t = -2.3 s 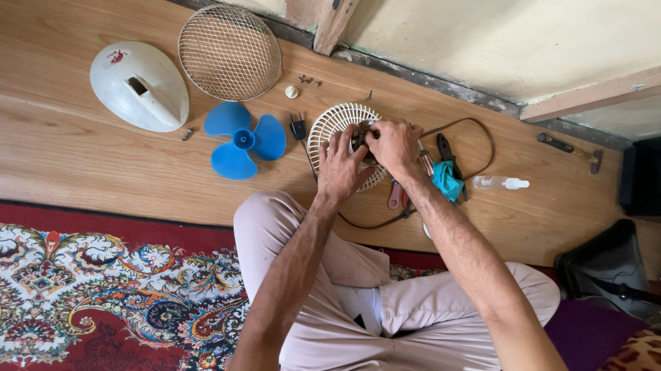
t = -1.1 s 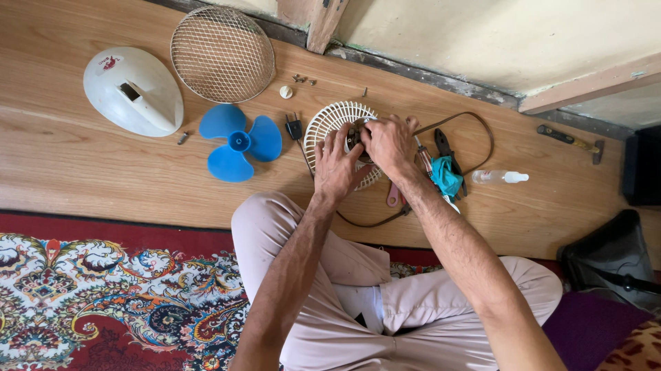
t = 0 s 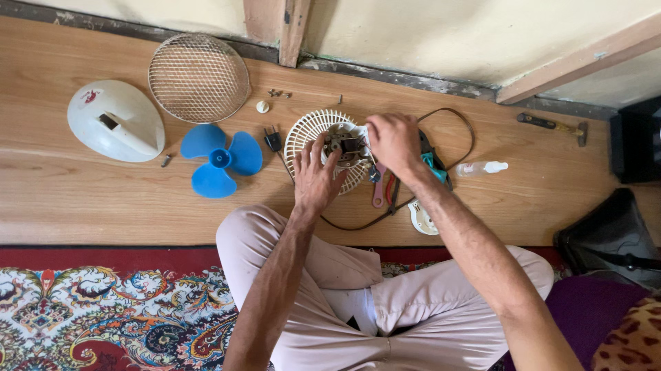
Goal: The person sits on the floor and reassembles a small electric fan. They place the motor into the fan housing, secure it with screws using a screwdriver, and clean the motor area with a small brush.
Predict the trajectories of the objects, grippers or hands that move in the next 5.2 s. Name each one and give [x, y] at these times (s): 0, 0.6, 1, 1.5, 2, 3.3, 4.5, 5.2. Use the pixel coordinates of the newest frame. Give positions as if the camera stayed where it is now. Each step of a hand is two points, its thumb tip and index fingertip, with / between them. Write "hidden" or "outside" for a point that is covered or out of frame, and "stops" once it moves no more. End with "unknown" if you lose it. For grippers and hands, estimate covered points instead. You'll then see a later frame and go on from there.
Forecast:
screwdriver with red and white handle: hidden [398, 153] [402, 156] [455, 163] [503, 170] [503, 175] [498, 184] [452, 157]
teal cloth: [434, 170] [434, 170] [434, 170] [426, 188] [426, 186] [428, 123] [408, 163] [408, 163]
left hand: [346, 174]/[338, 150] [374, 192]/[376, 176] [406, 202]/[408, 187] [447, 205]/[431, 175] [446, 170]/[450, 173] [484, 128]/[468, 127] [466, 133]/[463, 143] [369, 127]/[364, 122]
right hand: [368, 124]/[369, 125] [401, 166]/[403, 155] [401, 169]/[408, 167] [456, 168]/[444, 168] [502, 176]/[482, 168] [501, 196]/[490, 183] [490, 199]/[488, 181] [458, 166]/[464, 146]

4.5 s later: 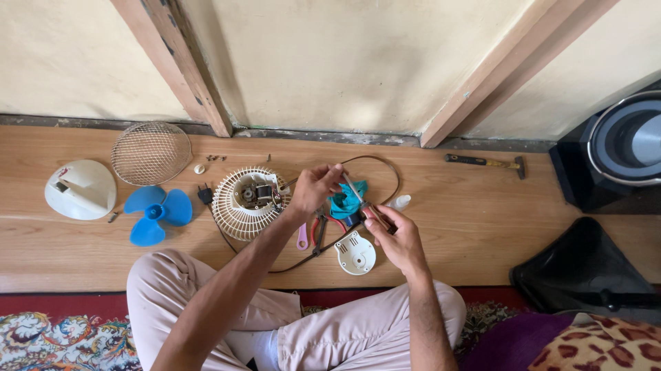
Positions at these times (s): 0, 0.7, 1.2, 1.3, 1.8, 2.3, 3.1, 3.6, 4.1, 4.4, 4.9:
screwdriver with red and white handle: [368, 207] [311, 187] [261, 170] [255, 168] [244, 164] [231, 165] hidden hidden hidden hidden hidden
left hand: [338, 167]/[346, 176] [259, 173]/[260, 170] [248, 195]/[247, 172] [250, 194]/[247, 173] [249, 192]/[249, 174] [248, 191]/[246, 173] [251, 193]/[247, 175] [253, 196]/[251, 176] stops
right hand: [367, 222]/[370, 207] [323, 195]/[329, 177] [266, 175]/[267, 157] [260, 171]/[260, 154] [248, 169]/[246, 152] [245, 168]/[228, 158] [245, 164]/[241, 159] [253, 160]/[260, 151] [260, 167]/[255, 167] [267, 168]/[269, 168] [264, 177]/[263, 174]

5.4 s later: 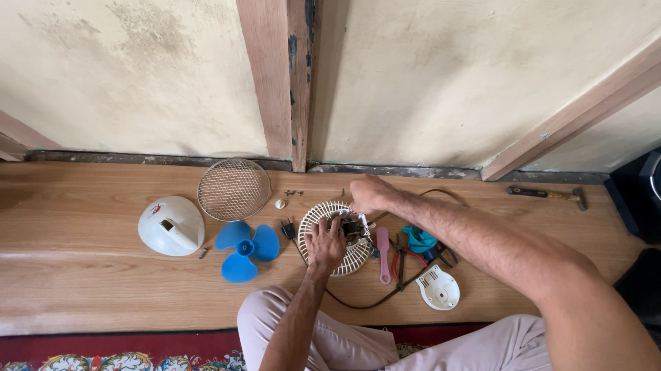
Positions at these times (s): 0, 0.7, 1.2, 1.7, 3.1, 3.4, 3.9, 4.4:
right hand: [352, 209]/[362, 204] [355, 206]/[359, 207] [357, 207]/[358, 206] [354, 222]/[353, 213] [353, 223]/[354, 213] [364, 205]/[360, 207] [356, 206]/[353, 210] [351, 222]/[352, 213]

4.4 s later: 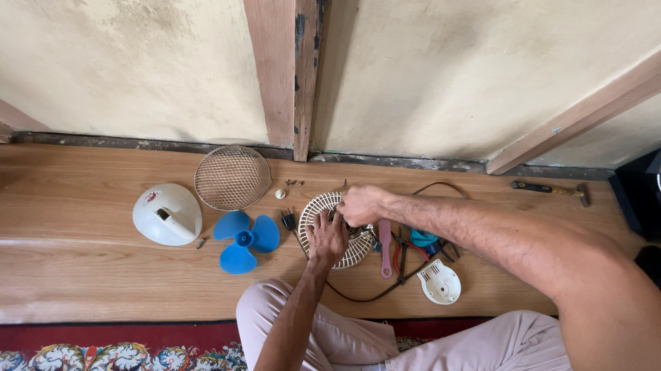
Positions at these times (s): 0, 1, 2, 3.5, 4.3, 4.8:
right hand: [353, 211]/[354, 202] [357, 193]/[361, 197] [359, 201]/[365, 195] [336, 213]/[330, 206] [367, 197]/[359, 179] [349, 195]/[351, 198]

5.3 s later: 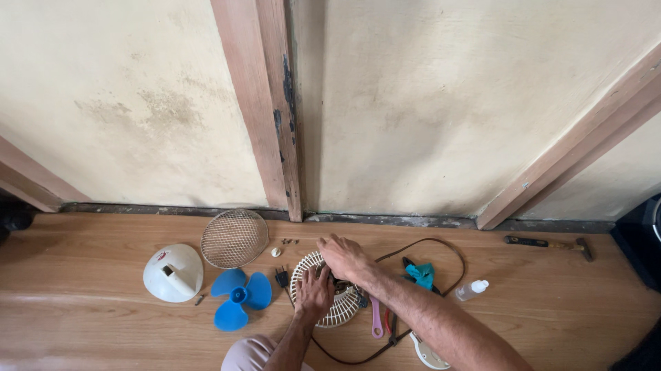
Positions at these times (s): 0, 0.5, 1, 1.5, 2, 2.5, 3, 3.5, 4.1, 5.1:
right hand: [337, 261]/[326, 243] [340, 250]/[341, 253] [343, 256]/[338, 244] [332, 258]/[337, 252] [327, 250]/[314, 243] [325, 258]/[339, 252] [329, 250]/[317, 244] [333, 253]/[338, 245] [326, 254]/[316, 243] [328, 254]/[317, 241]

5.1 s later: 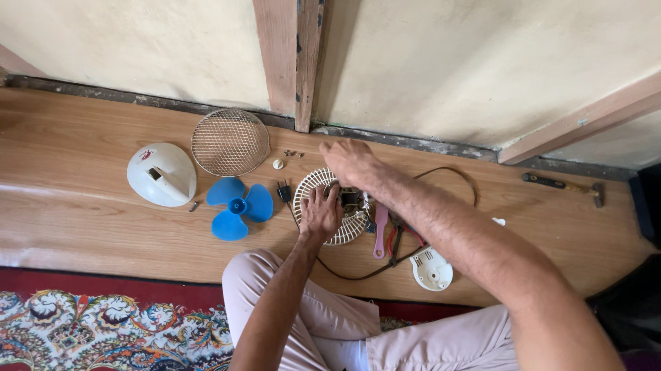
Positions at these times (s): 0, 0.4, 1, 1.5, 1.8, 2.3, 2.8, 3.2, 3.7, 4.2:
right hand: [348, 168]/[336, 152] [343, 168]/[347, 160] [346, 166]/[346, 173] [332, 181]/[340, 175] [347, 172]/[352, 172] [345, 171]/[347, 176] [336, 182]/[349, 173] [356, 175]/[355, 177] [344, 179]/[332, 170] [347, 178]/[345, 177]

